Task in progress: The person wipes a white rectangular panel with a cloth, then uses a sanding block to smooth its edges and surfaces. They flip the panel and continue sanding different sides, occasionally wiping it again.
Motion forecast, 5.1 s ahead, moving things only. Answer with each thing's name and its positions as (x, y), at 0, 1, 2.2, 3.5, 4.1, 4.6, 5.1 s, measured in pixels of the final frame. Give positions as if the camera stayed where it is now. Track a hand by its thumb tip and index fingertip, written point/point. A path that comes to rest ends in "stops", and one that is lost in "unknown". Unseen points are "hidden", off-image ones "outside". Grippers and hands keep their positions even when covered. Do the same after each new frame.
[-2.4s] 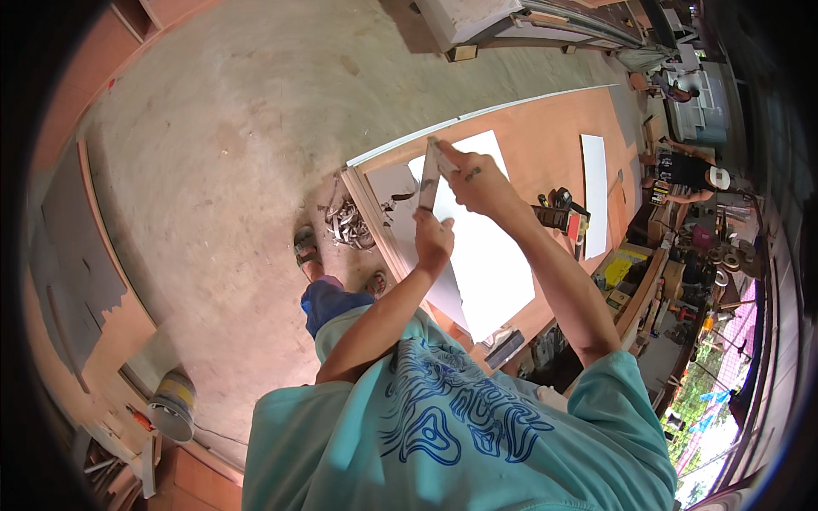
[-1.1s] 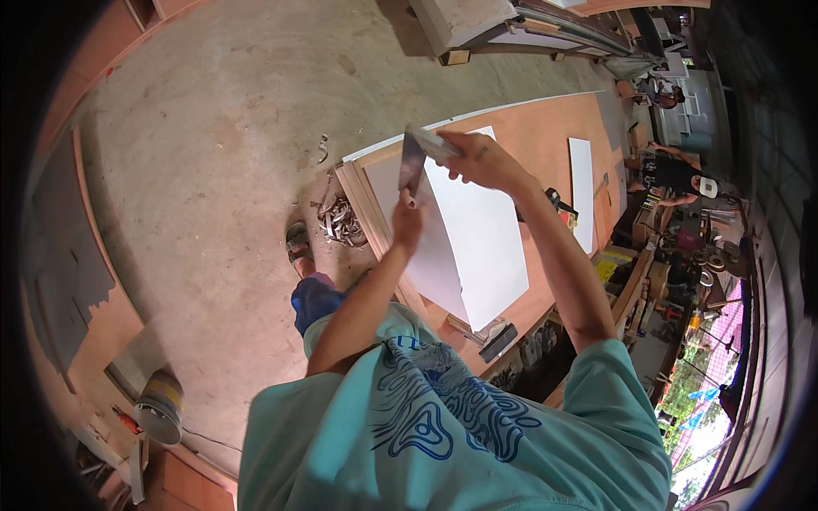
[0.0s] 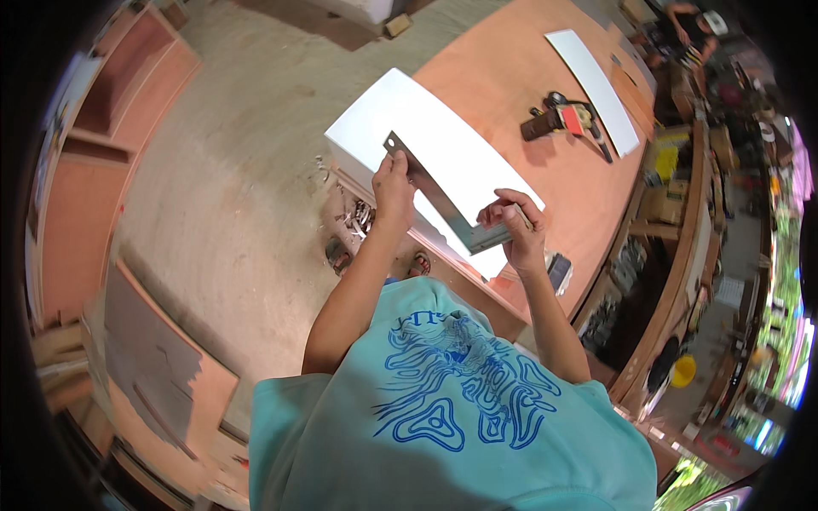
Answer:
metal try square: (450, 215) (415, 188) (430, 211) (452, 232) (473, 256) (478, 260) (470, 258)
left hand: (392, 154)/(403, 156) (389, 150)/(373, 162) (394, 155)/(363, 169) (421, 180)/(386, 187) (443, 196)/(403, 204) (445, 203)/(411, 210) (450, 204)/(421, 208)
right hand: (499, 211)/(491, 196) (398, 166)/(406, 175) (432, 196)/(433, 202) (465, 232)/(465, 235) (491, 253)/(490, 256) (504, 261)/(503, 265) (495, 267)/(494, 268)

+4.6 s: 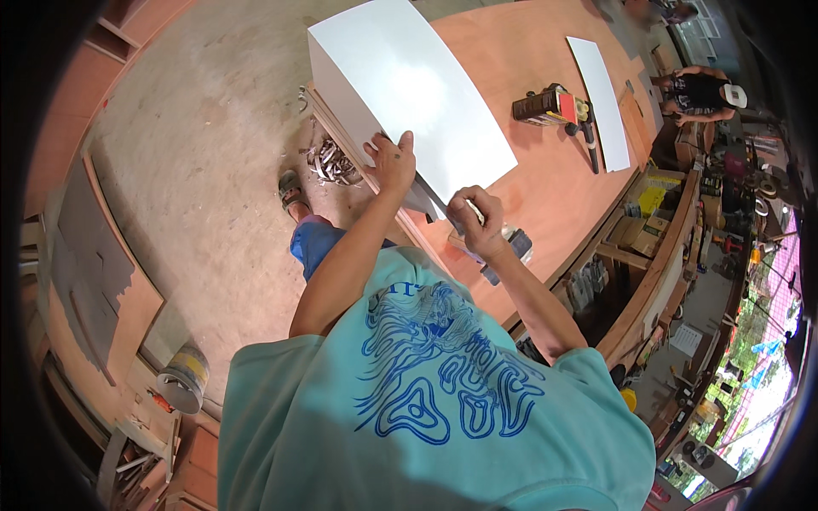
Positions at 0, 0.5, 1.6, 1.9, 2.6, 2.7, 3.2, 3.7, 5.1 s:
metal try square: (431, 201) (423, 200) (425, 202) (412, 149) (439, 212) (435, 214) (495, 271) (542, 236) (392, 156)
left hand: (413, 135)/(375, 137) (417, 137)/(386, 139) (395, 157)/(372, 154) (382, 108)/(363, 103) (413, 182)/(396, 159) (412, 197)/(401, 178) (425, 202)/(428, 171) (355, 74)/(321, 65) (368, 171)/(369, 161)
right hand: (460, 200)/(457, 206) (448, 208)/(446, 212) (450, 186)/(446, 195) (423, 130)/(420, 140) (463, 209)/(460, 216) (458, 222)/(457, 229) (495, 241)/(490, 239) (561, 234)/(558, 225) (421, 181)/(418, 155)

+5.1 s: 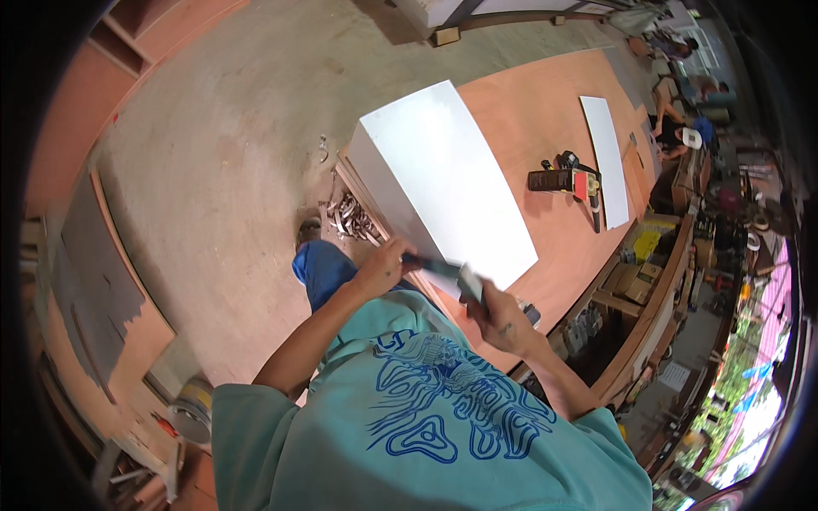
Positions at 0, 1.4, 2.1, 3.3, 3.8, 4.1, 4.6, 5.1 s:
metal try square: (442, 270) (398, 157) (443, 104) (488, 186) stops
dark sanding block: (529, 316) (529, 316) (529, 316) (515, 321) (506, 394) (538, 374) (468, 352) (510, 243)
white cloth: (512, 312) (512, 312) (512, 312) (512, 312) (512, 313) (535, 335) (534, 292) (371, 265)
left hand: (408, 263)/(410, 254) (447, 212)/(407, 192) (366, 125)/(363, 121) (434, 316)/(437, 301) (512, 302)/(503, 296) (542, 323)/(539, 326) (536, 269)/(543, 272) (353, 236)/(374, 229)
right hand: (469, 299)/(466, 273) (408, 154)/(396, 125) (457, 141)/(442, 143) (489, 327)/(512, 328) (496, 405)/(501, 386) (525, 382)/(534, 368) (441, 362)/(465, 353) (481, 259)/(505, 256)

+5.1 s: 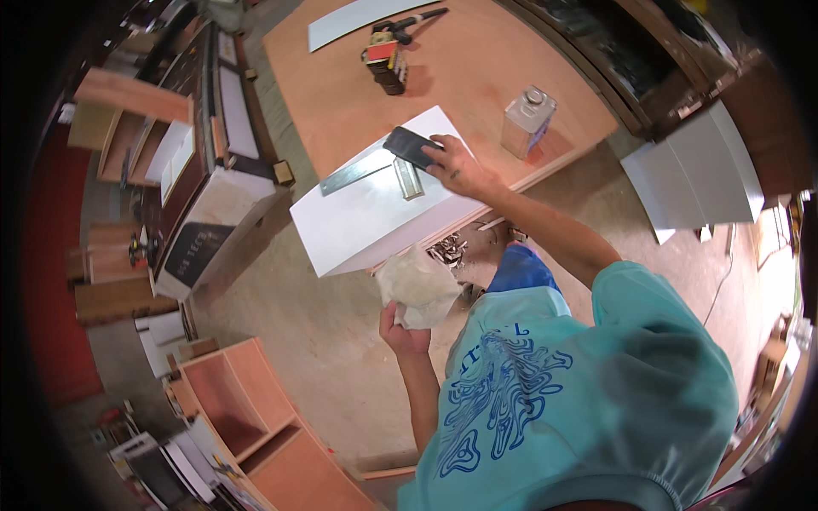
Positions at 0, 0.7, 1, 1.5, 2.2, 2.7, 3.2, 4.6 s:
dark sanding block: (414, 148) (422, 159) (420, 159) (391, 154) (388, 158) (388, 158) (388, 157) (395, 157)
white cloth: (418, 286) (478, 238) (500, 211) (431, 234) (406, 220) (443, 203) (431, 216) (305, 279)
left hand: (389, 301)/(396, 276) (448, 233)/(443, 216) (426, 199)/(429, 171) (405, 184)/(403, 158) (395, 188)/(398, 162) (393, 186)/(397, 160) (394, 186)/(397, 161) (406, 182)/(412, 160)
right hand: (432, 175)/(427, 152) (499, 225)/(475, 225) (497, 212)/(489, 201) (411, 236)/(417, 229) (385, 220)/(399, 211) (423, 204)/(427, 194) (426, 213)/(415, 211) (301, 305)/(305, 279)

